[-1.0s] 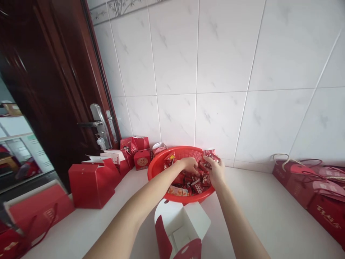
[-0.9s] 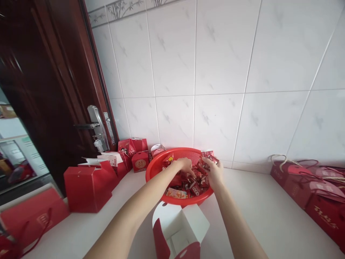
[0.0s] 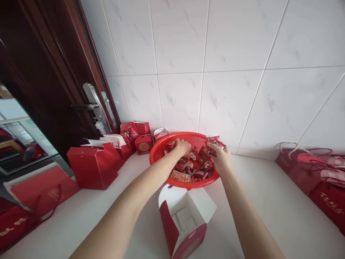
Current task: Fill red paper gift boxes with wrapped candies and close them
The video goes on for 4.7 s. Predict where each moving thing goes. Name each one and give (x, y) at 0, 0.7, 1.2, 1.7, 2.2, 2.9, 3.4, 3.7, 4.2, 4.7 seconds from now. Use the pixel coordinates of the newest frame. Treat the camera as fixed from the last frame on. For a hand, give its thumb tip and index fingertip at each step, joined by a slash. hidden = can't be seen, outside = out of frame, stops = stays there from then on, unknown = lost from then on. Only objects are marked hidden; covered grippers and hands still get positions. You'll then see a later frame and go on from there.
small red wrapped candy: hidden hidden (194, 146) (196, 138) hidden hidden hidden hidden hidden hidden

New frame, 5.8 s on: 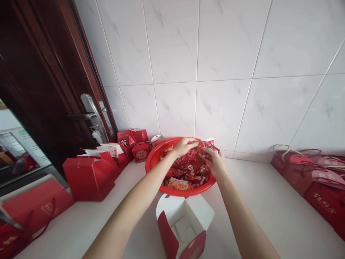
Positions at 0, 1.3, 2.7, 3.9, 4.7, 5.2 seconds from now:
red gift box with round gold emblem: (183, 228) (183, 228) hidden (201, 254) (194, 246) (192, 245)
bunch of red wrapped candies: (208, 150) (208, 150) (205, 240) (206, 226) (197, 239) hidden
right hand: (203, 147)/(207, 147) (202, 147)/(206, 146) outside (213, 245)/(193, 238) (208, 251)/(182, 244) unknown

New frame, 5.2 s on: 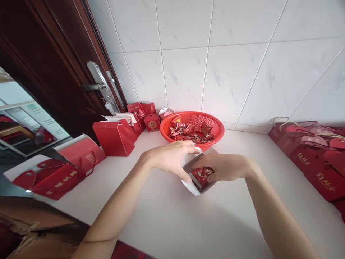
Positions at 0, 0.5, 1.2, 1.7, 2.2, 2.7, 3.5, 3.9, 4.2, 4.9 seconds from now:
red gift box with round gold emblem: (199, 176) (199, 178) (200, 185) (203, 177) (198, 170) (200, 171) (199, 175) (203, 179) (201, 180) (199, 171)
bunch of red wrapped candies: hidden hidden (200, 185) (200, 169) (200, 169) (202, 168) (199, 175) (199, 180) (199, 182) (199, 170)
left hand: (190, 184)/(201, 154) (191, 186)/(202, 155) (189, 188)/(201, 160) (193, 178)/(207, 155) (191, 172)/(202, 150) (192, 174)/(201, 154) (195, 177)/(206, 157) (195, 179)/(210, 160) (193, 182)/(208, 156) (192, 174)/(206, 148)

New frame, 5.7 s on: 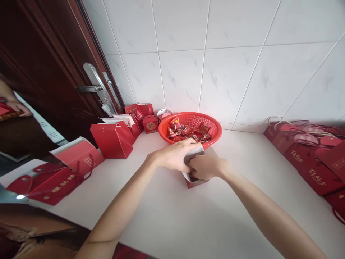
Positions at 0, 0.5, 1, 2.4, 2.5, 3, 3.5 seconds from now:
red gift box with round gold emblem: (197, 171) (197, 172) (198, 173) (198, 180) (198, 181) (201, 178) (202, 178)
left hand: (190, 171)/(205, 153) (196, 166)/(201, 150) (188, 166)/(198, 148) (195, 166)/(197, 164) (197, 171)/(196, 164) (200, 167)/(196, 165) (200, 168)/(196, 167)
right hand: (198, 173)/(201, 180) (209, 171)/(214, 180) (206, 171)/(212, 168) (208, 170)/(205, 166) (208, 169)/(205, 166) (198, 183)/(201, 171) (202, 183)/(201, 170)

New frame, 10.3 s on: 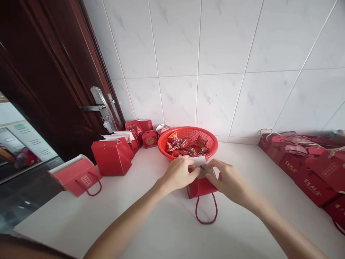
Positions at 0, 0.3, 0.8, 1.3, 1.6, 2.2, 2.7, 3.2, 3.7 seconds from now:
red gift box with rope handles and gold lettering: (201, 183) (204, 197) (202, 196) (202, 194) stops
red and white wrapped candy: hidden hidden hidden hidden hidden hidden (191, 142) (195, 139) (205, 135)
left hand: (197, 169)/(195, 176) (190, 193)/(197, 167) (189, 197)/(195, 167) (190, 196)/(195, 166) (192, 187)/(194, 165) (185, 149)/(186, 144) (193, 144)/(189, 144) (193, 136)/(195, 134) (183, 140)/(186, 141)
right hand: (211, 174)/(208, 174) (216, 177)/(206, 176) (215, 198)/(214, 200) (212, 191)/(214, 185) (209, 186)/(207, 181) (218, 156)/(223, 166) (210, 161)/(212, 172) (195, 138)/(196, 137) (203, 132)/(205, 133)

